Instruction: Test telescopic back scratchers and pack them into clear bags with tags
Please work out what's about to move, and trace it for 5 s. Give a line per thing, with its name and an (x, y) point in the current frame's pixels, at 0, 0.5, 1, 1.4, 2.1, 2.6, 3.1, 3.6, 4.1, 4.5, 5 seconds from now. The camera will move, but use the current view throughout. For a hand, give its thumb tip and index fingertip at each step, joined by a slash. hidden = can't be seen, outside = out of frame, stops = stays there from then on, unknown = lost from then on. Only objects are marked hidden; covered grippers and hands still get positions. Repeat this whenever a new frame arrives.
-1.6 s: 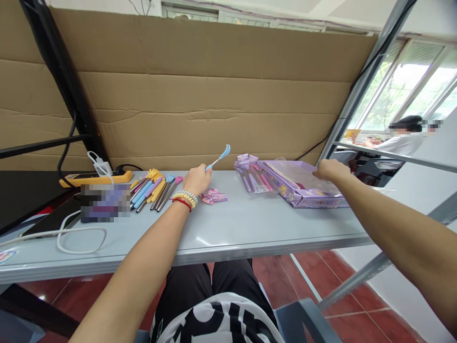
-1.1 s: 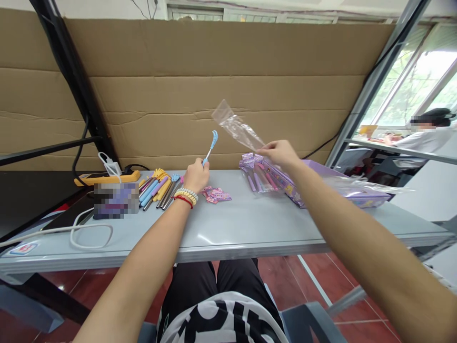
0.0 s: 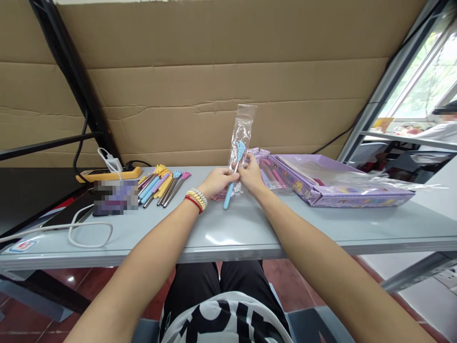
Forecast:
blue telescopic back scratcher: (234, 175) (231, 169) (245, 165) (243, 167) (236, 171) (235, 174) (237, 171) (237, 174) (229, 170) (224, 165) (220, 164)
clear plastic bag: (240, 145) (235, 149) (203, 130) (198, 135) (178, 155) (180, 154) (182, 148) (191, 139) (178, 141) (193, 145) (189, 145)
left hand: (241, 175)/(233, 181) (238, 172)/(230, 182) (215, 161)/(215, 155) (216, 157)/(200, 151) (204, 163)/(204, 163) (209, 160)/(209, 162) (206, 154)/(212, 161) (220, 159)/(220, 165) (210, 152)/(209, 158) (226, 166)/(223, 169) (214, 153)/(211, 159)
right hand: (231, 163)/(240, 154) (229, 163)/(232, 166) (237, 150)/(239, 163) (228, 165)/(232, 166) (231, 170)/(238, 181) (229, 173)/(237, 183) (231, 170)/(236, 181) (228, 173)/(238, 181) (229, 176)/(240, 182) (227, 172)/(230, 174) (230, 172)/(229, 170)

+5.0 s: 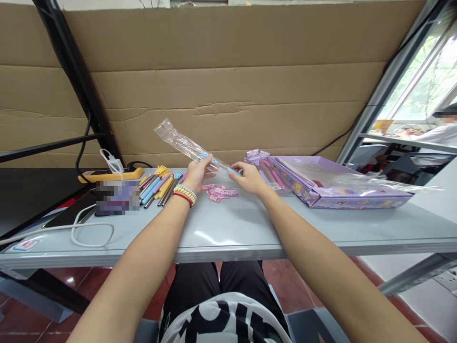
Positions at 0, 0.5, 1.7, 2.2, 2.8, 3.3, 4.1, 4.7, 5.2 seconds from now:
blue telescopic back scratcher: (220, 165) (210, 161) (206, 156) (204, 159) (207, 158) (205, 155) (196, 153) (202, 155) (208, 152)
clear plastic bag: (189, 147) (175, 145) (192, 148) (194, 152) (203, 153) (202, 151) (192, 148) (199, 151) (205, 146)
left hand: (215, 155)/(211, 161) (203, 150)/(198, 154) (217, 156)/(212, 160) (213, 155)/(209, 161) (221, 162)/(219, 165) (221, 162)/(217, 161) (212, 159)/(205, 158) (216, 163)/(210, 161) (221, 166)/(215, 162)
right hand: (230, 173)/(229, 171) (231, 172)/(234, 173) (228, 176)/(232, 170) (228, 177)/(230, 175) (223, 180)/(232, 177) (225, 178)/(232, 174) (239, 183)/(225, 174) (228, 183)/(226, 180) (226, 180)/(227, 179)

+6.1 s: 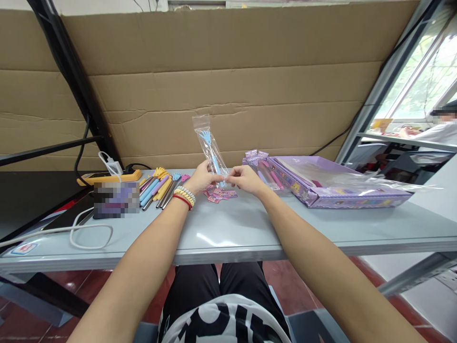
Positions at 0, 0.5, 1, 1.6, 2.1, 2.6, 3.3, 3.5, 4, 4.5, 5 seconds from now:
blue telescopic back scratcher: (214, 158) (227, 172) (231, 173) (233, 174) (236, 174) (237, 174) (223, 168) (220, 168) (204, 157) (208, 160) (213, 165)
clear plastic bag: (211, 152) (228, 166) (234, 169) (238, 171) (241, 171) (243, 170) (231, 162) (227, 163) (209, 150) (214, 155) (220, 160)
pink and purple paper tag: hidden hidden hidden hidden hidden hidden hidden hidden (231, 194) (230, 192) (237, 169)
left hand: (228, 179)/(221, 167) (228, 193)/(232, 181) (228, 194)/(234, 185) (226, 193)/(230, 185) (224, 192)/(229, 184) (224, 191)/(227, 186) (206, 180)/(207, 176) (202, 183)/(202, 179) (193, 176)/(194, 171) (191, 177)/(194, 171) (194, 179)/(199, 174)
right hand: (225, 180)/(230, 182) (233, 164)/(236, 165) (238, 164)/(245, 159) (251, 156)/(257, 155) (264, 150)/(265, 157) (265, 150)/(266, 157) (258, 148)/(258, 157) (255, 150)/(256, 158) (243, 165)/(245, 165) (230, 197)/(228, 191) (238, 168)/(239, 171)

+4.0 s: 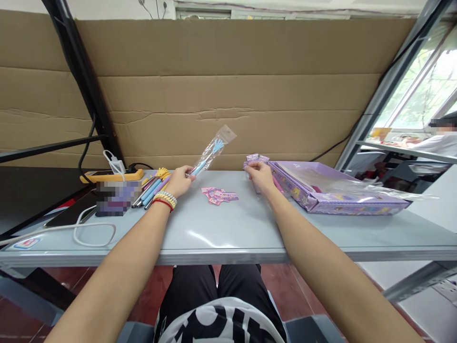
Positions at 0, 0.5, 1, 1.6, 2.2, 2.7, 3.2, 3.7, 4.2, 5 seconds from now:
blue telescopic back scratcher: (206, 159) (210, 162) (215, 167) (223, 174) (224, 175) (223, 174) stops
clear plastic bag: (211, 152) (216, 157) (222, 162) (230, 169) stops
pink and purple paper tag: (231, 196) (231, 194) (238, 172) (250, 162) (259, 163) (261, 162) (258, 162) stops
left hand: (194, 177)/(196, 172) (192, 178)/(196, 173) (196, 180)/(200, 175) (202, 184)/(207, 179) (202, 183)/(207, 179) (201, 182)/(207, 178) stops
right hand: (244, 168)/(246, 169) (230, 199)/(229, 193) (240, 171)/(240, 174) (251, 168)/(252, 171) (261, 162)/(264, 166) (263, 162)/(267, 162) (258, 159)/(261, 160) stops

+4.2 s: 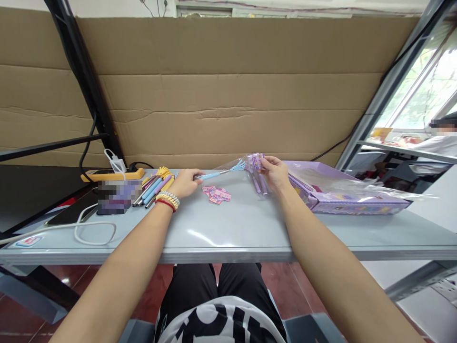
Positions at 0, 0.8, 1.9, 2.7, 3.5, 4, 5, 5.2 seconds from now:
right hand: (259, 159)/(263, 159) (259, 160)/(264, 158) (259, 160)/(263, 159) (259, 165)/(258, 161) (257, 161)/(255, 164) (255, 170)/(249, 165) unknown

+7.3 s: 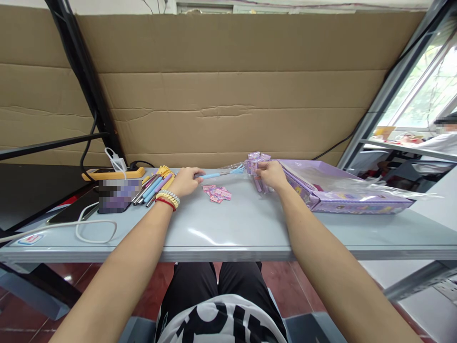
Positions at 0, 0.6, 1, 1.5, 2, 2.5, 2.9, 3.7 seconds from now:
blue telescopic back scratcher: (222, 173) (221, 172) (227, 177) (223, 177) (222, 171) (220, 171) (219, 174) (263, 169)
clear plastic bag: (228, 171) (228, 169) (233, 173) (227, 172) (223, 166) (221, 167) (219, 170) (262, 165)
pink and purple paper tag: hidden (251, 164) (255, 161) (245, 148) (229, 136) (223, 142) (218, 144) (256, 146)
left hand: (201, 179)/(205, 174) (201, 178)/(205, 174) (208, 187)/(211, 184) (212, 195)/(211, 194) (223, 192)/(219, 189) (226, 187)/(220, 186) (224, 188)/(220, 187) (220, 170)/(218, 176)

